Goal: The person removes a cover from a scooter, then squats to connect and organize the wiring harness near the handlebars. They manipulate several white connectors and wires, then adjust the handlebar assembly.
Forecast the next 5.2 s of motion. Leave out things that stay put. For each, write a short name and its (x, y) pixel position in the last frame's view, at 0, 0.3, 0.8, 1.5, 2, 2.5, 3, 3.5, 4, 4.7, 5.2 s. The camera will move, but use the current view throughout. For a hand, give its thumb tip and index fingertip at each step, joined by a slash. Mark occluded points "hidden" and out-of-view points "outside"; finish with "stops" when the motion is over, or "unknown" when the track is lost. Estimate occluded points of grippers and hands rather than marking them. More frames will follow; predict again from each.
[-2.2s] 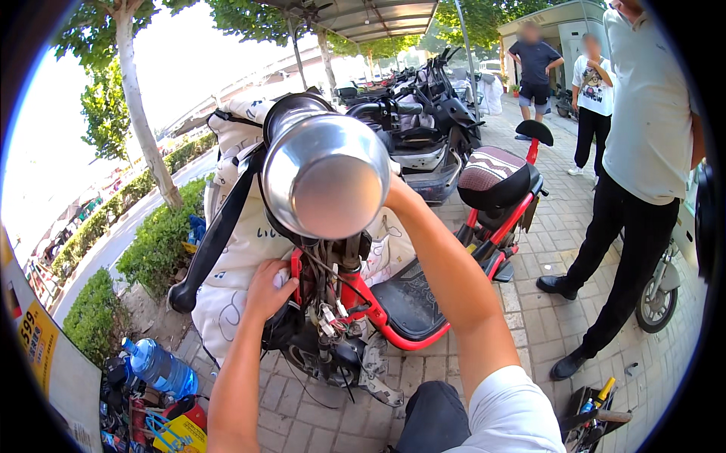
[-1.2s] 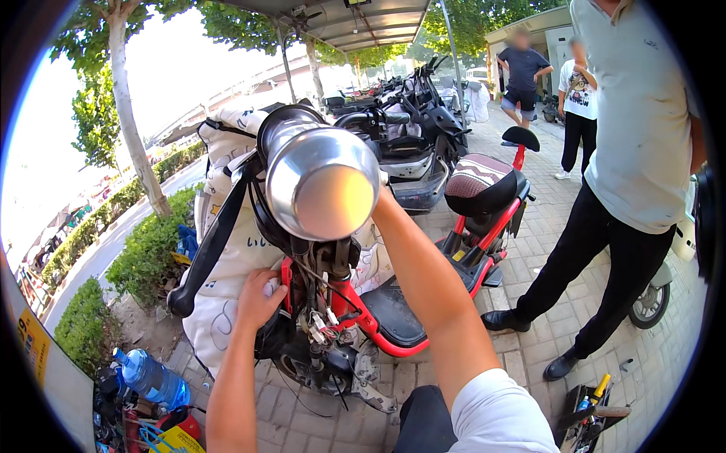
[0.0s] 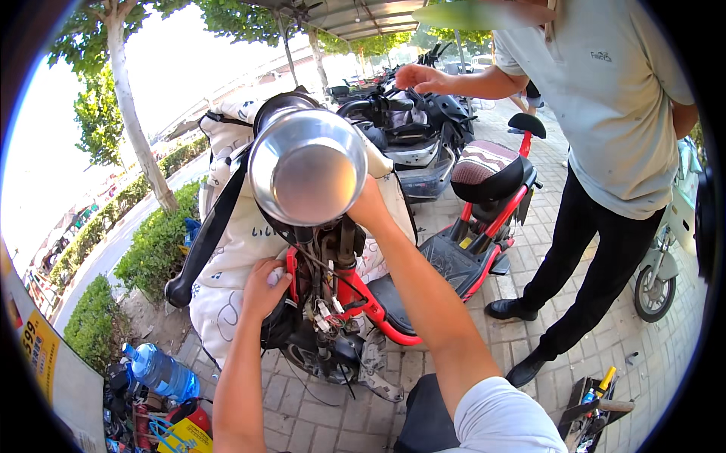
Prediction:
black scooter handlebar: (309, 172) (312, 173) (328, 172) (343, 153) (333, 169) (323, 169) (331, 166) (333, 166) (324, 169) (342, 161) (343, 160)
left hand: (288, 277)/(282, 265) (288, 275)/(282, 263) (278, 177)/(259, 167) (308, 197)/(278, 179) (295, 197)/(259, 174) (299, 201)/(258, 173) (300, 200)/(254, 170) (301, 200)/(258, 170) (296, 204)/(250, 175) (303, 201)/(258, 169) (305, 200)/(263, 173)
right hand: (325, 180)/(335, 172) (333, 183)/(341, 176) (330, 185)/(338, 175) (331, 152)/(322, 159) (341, 219)/(342, 234) (342, 222)/(339, 225) (346, 224)/(336, 222) (345, 226)/(337, 220) (342, 232)/(334, 230) (336, 162)/(322, 164) (335, 164)/(322, 164)

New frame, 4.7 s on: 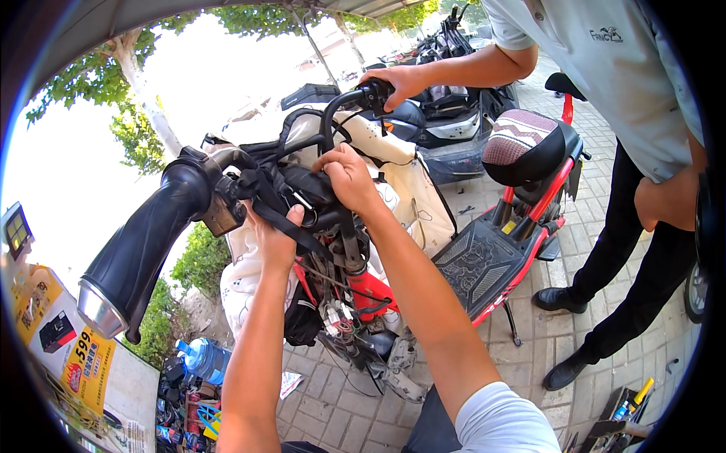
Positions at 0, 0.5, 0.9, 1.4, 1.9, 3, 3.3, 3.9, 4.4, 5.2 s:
black scooter handlebar: (297, 185) (298, 185) (299, 185) (295, 185) (292, 185) (313, 194) (321, 209) (318, 252) (307, 243) (306, 206)
left hand: (303, 212)/(257, 185) (304, 211)/(262, 188) (302, 209)/(262, 188) (305, 211)/(264, 186) (307, 209)/(271, 187) (310, 229)/(279, 204) (307, 245)/(268, 212) (312, 279)/(278, 242) (293, 275)/(270, 227) (257, 241)/(275, 201)
right hand: (331, 167)/(318, 170) (330, 169)/(318, 171) (331, 171)/(321, 170) (319, 182)/(318, 172) (315, 183)/(314, 174) (338, 297)/(338, 279) (346, 363)/(351, 345) (305, 250)/(306, 260) (297, 278)/(303, 266) (328, 170)/(319, 194)

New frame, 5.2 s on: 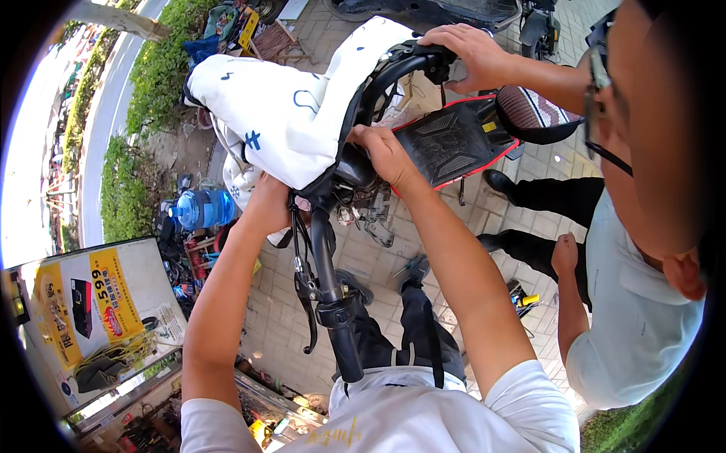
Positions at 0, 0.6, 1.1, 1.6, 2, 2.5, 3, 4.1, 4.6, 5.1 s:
black scooter handlebar: (340, 170) (347, 168) (339, 172) (325, 176) (325, 175) (329, 180) (332, 182) (332, 173) (345, 165) (344, 178)
black-headed ignition key: hidden hidden (369, 148) (366, 148) (369, 147) (382, 128) (382, 128) hidden hidden hidden
left hand: (302, 211)/(306, 161) (301, 212)/(307, 169) (293, 212)/(301, 172) (295, 197)/(303, 156) (303, 182)/(309, 142) (303, 188)/(311, 148) (304, 190)/(312, 151) (311, 203)/(329, 157) (302, 205)/(306, 165) (340, 307)/(328, 274)
right hand: (360, 127)/(345, 140) (391, 142)/(387, 144) (372, 145)/(369, 150) (379, 143)/(364, 139) (374, 148)/(364, 150) (394, 123)/(342, 146) (378, 123)/(336, 146) (357, 144)/(347, 146) (381, 259)/(373, 250) (361, 305)/(353, 276)

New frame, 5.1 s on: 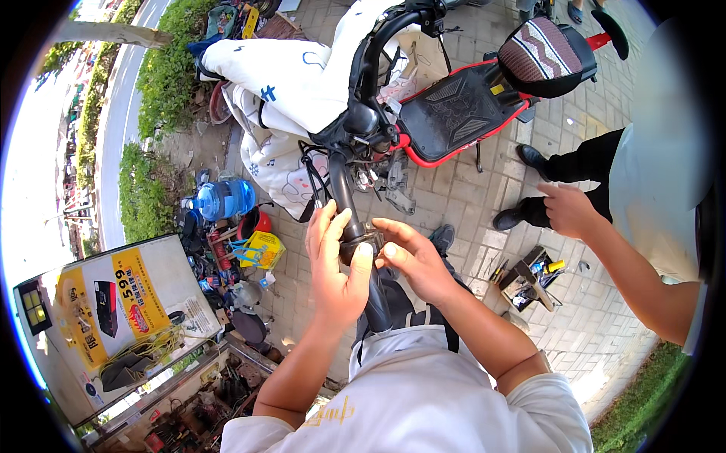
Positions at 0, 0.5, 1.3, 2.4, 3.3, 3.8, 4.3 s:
black scooter handlebar: (356, 122) (363, 114) (365, 118) (347, 144) (390, 128) hidden hidden
left hand: (361, 250)/(347, 216) (349, 250)/(346, 219) (352, 253)/(342, 219) (284, 344)/(288, 342) (324, 377)/(328, 374) (336, 389)/(342, 387) (242, 404)/(238, 403)
right hand: (383, 248)/(373, 224) (364, 244)/(352, 232) (366, 245)/(354, 229) (391, 227)/(422, 198) (436, 181)/(437, 141) (277, 334)/(270, 320) (246, 398)/(249, 398)

